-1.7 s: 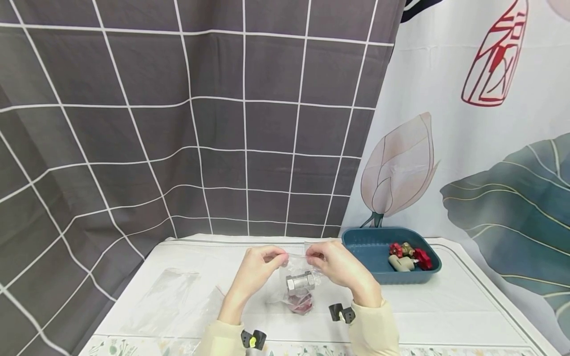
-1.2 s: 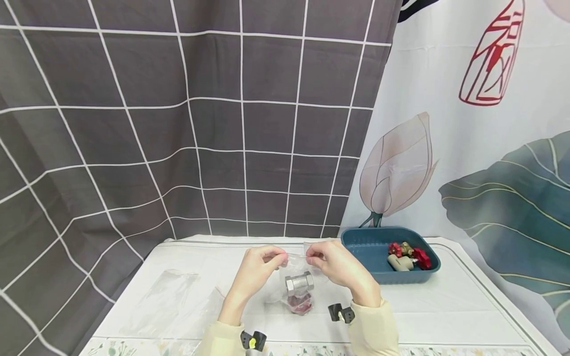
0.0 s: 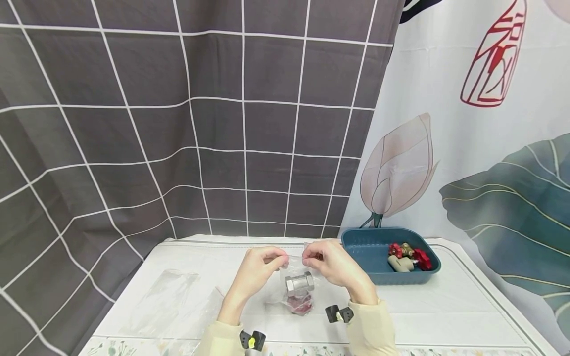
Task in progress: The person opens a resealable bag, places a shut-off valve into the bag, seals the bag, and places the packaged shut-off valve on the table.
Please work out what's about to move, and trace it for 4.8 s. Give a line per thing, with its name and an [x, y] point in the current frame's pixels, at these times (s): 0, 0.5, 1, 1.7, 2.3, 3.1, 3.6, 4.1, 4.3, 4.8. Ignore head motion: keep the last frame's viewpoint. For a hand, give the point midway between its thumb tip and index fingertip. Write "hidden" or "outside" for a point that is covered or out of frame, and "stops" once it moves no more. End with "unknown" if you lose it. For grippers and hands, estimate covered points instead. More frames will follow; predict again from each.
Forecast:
right hand: [307, 265] [311, 266] [314, 268] [314, 268] [312, 266] [319, 269] stops

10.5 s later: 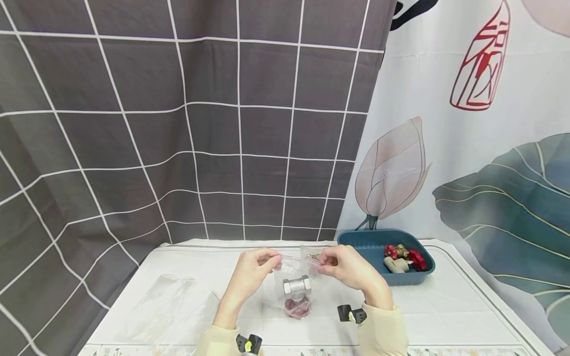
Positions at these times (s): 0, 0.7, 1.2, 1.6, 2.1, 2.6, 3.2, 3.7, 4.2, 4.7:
clear resealable bag containing a silver valve with red handwheel: [297, 292] [297, 292] [297, 292] [297, 292] [297, 292] [297, 292] [297, 292] [296, 289] [285, 265] [280, 255]
left hand: [285, 259] [284, 259] [284, 259] [284, 259] [283, 260] [291, 278] [291, 294] [293, 290] [280, 260] [275, 248]
right hand: [324, 272] [323, 273] [326, 274] [327, 277] [331, 277] [330, 274] [308, 286] [304, 282] [294, 256] [286, 249]

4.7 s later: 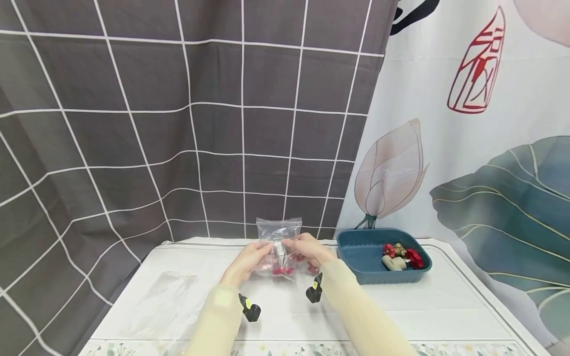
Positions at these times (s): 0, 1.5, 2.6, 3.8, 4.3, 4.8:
empty clear resealable bag: [212, 311] [212, 311] [212, 311] [227, 322] [244, 318] [254, 303]
left hand: [276, 246] [271, 257] [242, 262] [235, 301] [254, 291] [268, 267]
right hand: [286, 247] [285, 258] [291, 253] [257, 296] [264, 298] [277, 289]

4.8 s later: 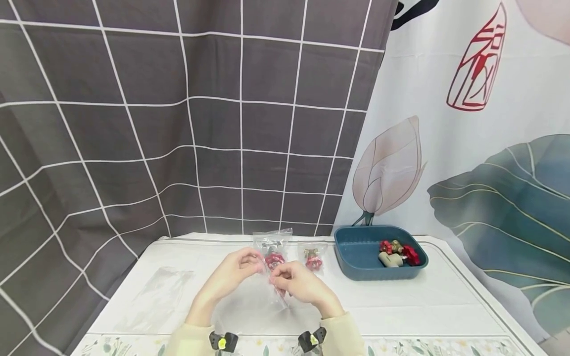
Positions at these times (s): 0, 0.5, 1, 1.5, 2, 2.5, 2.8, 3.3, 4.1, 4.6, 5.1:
empty clear resealable bag: [251, 298] [270, 280] [286, 288] [291, 289] [295, 289] [289, 288] [288, 285] [292, 288] stops
left hand: [266, 263] [269, 243] [291, 262] [286, 273] [293, 278] [293, 268] [288, 255] [292, 267] stops
right hand: [274, 285] [293, 262] [304, 260] [317, 260] [320, 259] [314, 261] [313, 262] [311, 263] [316, 260] [346, 253] [375, 247]

